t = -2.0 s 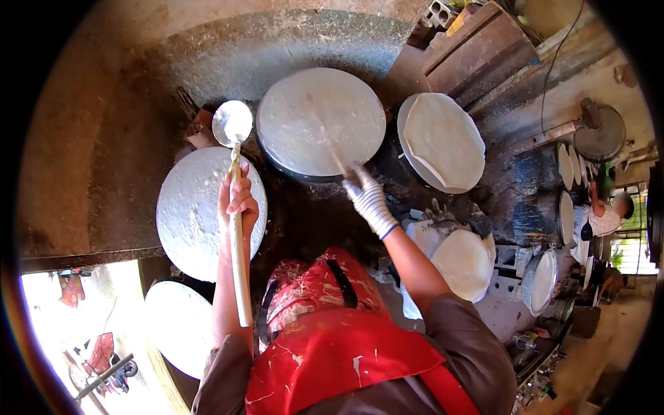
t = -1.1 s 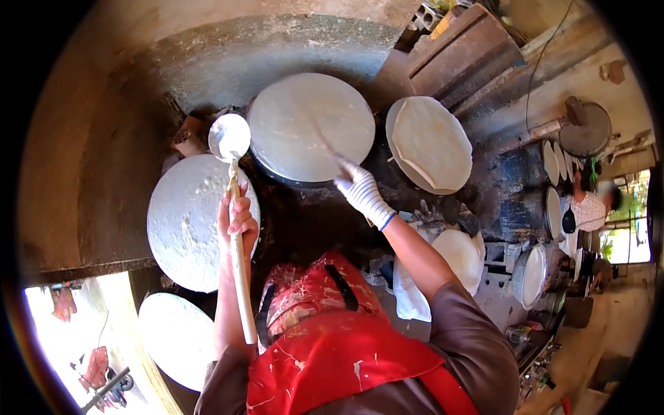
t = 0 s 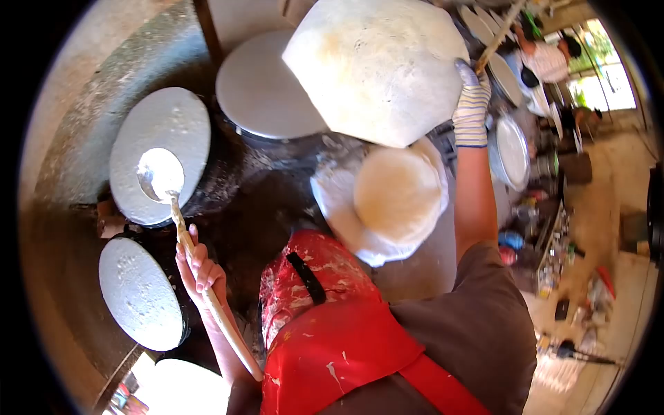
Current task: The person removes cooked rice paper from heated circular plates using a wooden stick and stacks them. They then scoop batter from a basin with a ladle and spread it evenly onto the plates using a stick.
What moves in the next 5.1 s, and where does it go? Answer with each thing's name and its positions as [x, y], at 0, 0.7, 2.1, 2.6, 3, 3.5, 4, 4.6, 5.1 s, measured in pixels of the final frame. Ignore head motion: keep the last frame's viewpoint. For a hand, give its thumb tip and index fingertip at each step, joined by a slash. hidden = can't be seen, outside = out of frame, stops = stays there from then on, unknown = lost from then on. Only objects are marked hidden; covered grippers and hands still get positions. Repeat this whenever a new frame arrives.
long-handled metal ladle: [194, 259] [296, 257] [270, 282] [268, 282] [269, 295] [271, 292] [293, 353] [374, 382] [397, 406]
flat wooden spreading stick: [500, 36] [435, 189] [267, 285] [264, 285] [263, 298] [265, 295] [280, 351] [362, 389] [377, 411]
round rice paper sheet: [376, 68] [392, 205] stops
left hand: [178, 248]/[193, 226] [285, 249]/[301, 232] [277, 287]/[280, 280] [275, 287]/[280, 280] [279, 300]/[280, 292] [279, 298]/[282, 289] [296, 354]/[293, 343] [363, 389]/[366, 384] [392, 411]/[386, 409]
right hand: [458, 64]/[461, 62] [419, 214]/[422, 214] [278, 161]/[277, 162] [284, 162]/[282, 163] [280, 163]/[278, 165] [288, 159]/[284, 163] [333, 349]/[329, 348] [365, 384]/[359, 383] [387, 395]/[376, 400]

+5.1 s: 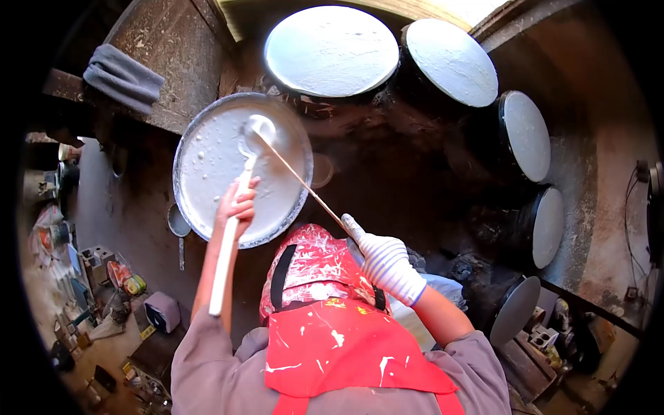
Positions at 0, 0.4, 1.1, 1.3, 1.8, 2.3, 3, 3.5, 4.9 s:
long-handled metal ladle: [240, 197] [204, 206] [278, 203] [403, 224] [515, 334] [514, 319] [531, 323] [537, 307] [540, 288]
flat wooden spreading stick: [309, 189] [280, 199] [391, 181] [487, 260] [506, 362] [492, 337] [500, 333] [504, 339] [527, 321]
left hand: [235, 181]/[254, 181] [191, 184]/[216, 174] [281, 185]/[294, 194] [418, 215]/[415, 227] [523, 341]/[516, 341] [514, 331]/[512, 329] [530, 329]/[530, 330] [537, 317]/[537, 317] [543, 294]/[539, 293]
right hand: [355, 246]/[351, 218] [354, 277]/[352, 245] [394, 270]/[408, 244] [453, 314]/[465, 304] [483, 368]/[490, 370] [479, 331]/[478, 336] [499, 316]/[497, 324] [506, 323]/[504, 324] [518, 323]/[517, 322]

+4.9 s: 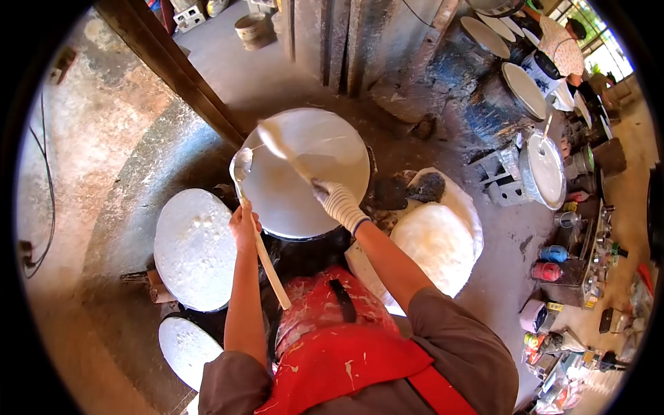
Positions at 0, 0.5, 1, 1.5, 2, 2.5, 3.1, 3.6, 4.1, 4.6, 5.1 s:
long-handled metal ladle: [252, 223] [249, 245] [251, 272] [250, 276] [246, 282] [272, 295] [241, 325] [250, 330] [269, 321] [300, 315] [309, 305]
flat wooden spreading stick: [298, 166] [294, 169] [295, 184] [289, 176] [296, 191] [340, 183] [269, 251] [348, 243] [315, 259] [375, 175] [382, 198]
left hand: [248, 202]/[254, 207] [242, 225]/[250, 225] [240, 250]/[248, 249] [238, 258]/[247, 254] [235, 264]/[243, 260] [269, 278]/[278, 276] [235, 323]/[246, 310] [243, 328]/[256, 317] [263, 318]/[273, 303] [291, 309]/[303, 293] [301, 302]/[312, 289]
right hand: [317, 191]/[316, 184] [326, 190]/[322, 182] [337, 194]/[331, 187] [325, 177]/[318, 172] [337, 186]/[332, 181] [381, 202]/[376, 192] [273, 262]/[271, 260] [358, 266]/[355, 273] [342, 277]/[342, 288] [397, 195]/[400, 206] [411, 213]/[415, 222]

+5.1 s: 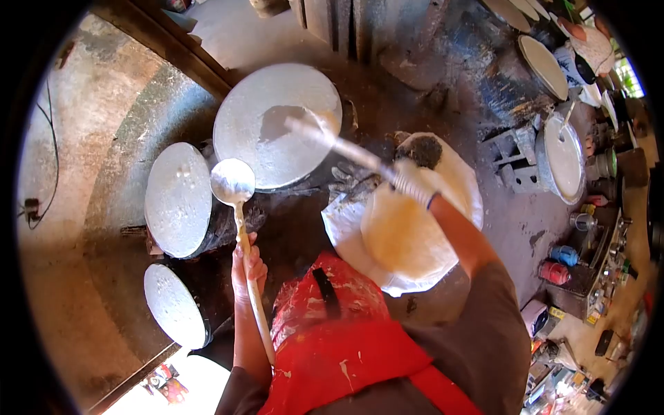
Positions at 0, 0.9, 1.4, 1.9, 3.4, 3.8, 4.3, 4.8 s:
long-handled metal ladle: [246, 252] [217, 270] [222, 269] [226, 271] [225, 207] [242, 208] [204, 219] [242, 307]
flat wooden spreading stick: [348, 150] [341, 117] [315, 126] [303, 142] [298, 148] [307, 174] [307, 175] [267, 181]
left hand: [237, 247]/[253, 236] [209, 268]/[222, 256] [213, 264]/[227, 255] [218, 271]/[234, 256] [217, 183]/[231, 181] [241, 180]/[249, 187] [192, 184]/[204, 175] [230, 293]/[242, 283]
right hand: [380, 169]/[387, 181] [362, 148]/[358, 129] [327, 163]/[329, 150] [317, 159]/[318, 146] [340, 164]/[334, 154] [336, 197]/[332, 193] [322, 226]/[318, 212] [297, 199]/[292, 185]

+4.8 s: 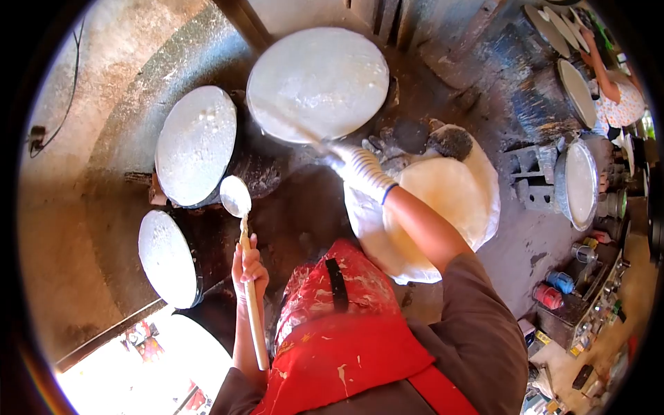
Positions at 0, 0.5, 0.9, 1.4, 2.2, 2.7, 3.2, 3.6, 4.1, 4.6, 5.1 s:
long-handled metal ladle: [248, 265] [257, 289] [279, 313] [285, 291] [286, 291] [293, 291] [309, 294] [313, 295] [309, 295] stops
flat wooden spreading stick: [303, 133] [287, 187] [280, 307] [285, 293] [287, 293] [293, 294] [308, 297] [312, 298] [307, 298] stops
left hand: [237, 247]/[253, 237] [248, 272]/[264, 264] [275, 308]/[284, 296] [284, 295]/[293, 286] [287, 296]/[292, 286] [293, 296]/[298, 287] [311, 300]/[316, 291] [314, 301]/[319, 292] [310, 300]/[315, 291] stops
right hand: [331, 157]/[328, 142] [319, 226]/[313, 214] [289, 309]/[297, 312] [275, 170]/[277, 167] [278, 165]/[279, 162] [278, 169]/[279, 163] [276, 171]/[276, 170] [279, 166]/[279, 162] [279, 166]/[281, 161] [287, 165]/[290, 169] [330, 155]/[331, 158]

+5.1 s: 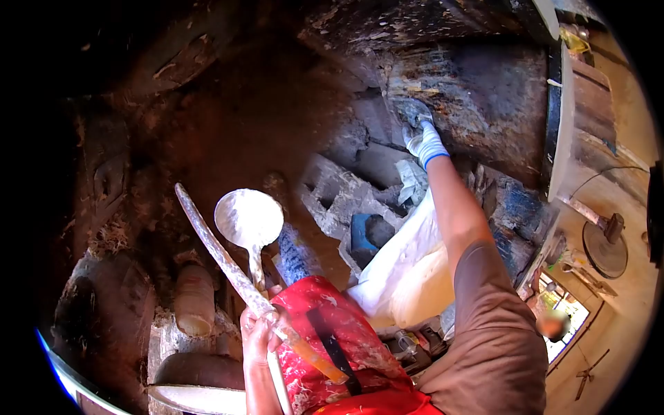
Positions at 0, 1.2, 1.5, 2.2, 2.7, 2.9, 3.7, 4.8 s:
long-handled metal ladle: [261, 290] [275, 388] [245, 410] [213, 412] outside outside outside hidden
flat wooden spreading stick: [253, 297] [253, 357] [224, 405] [206, 404] outside outside outside hidden
round rice paper sheet: [95, 396] [95, 396] hidden hidden [456, 322] [431, 283] [445, 411] hidden
left hand: [270, 315]/[276, 292] [251, 358]/[261, 350] [202, 405]/[196, 391] [183, 407]/[188, 391] outside/[217, 413] outside outside unknown

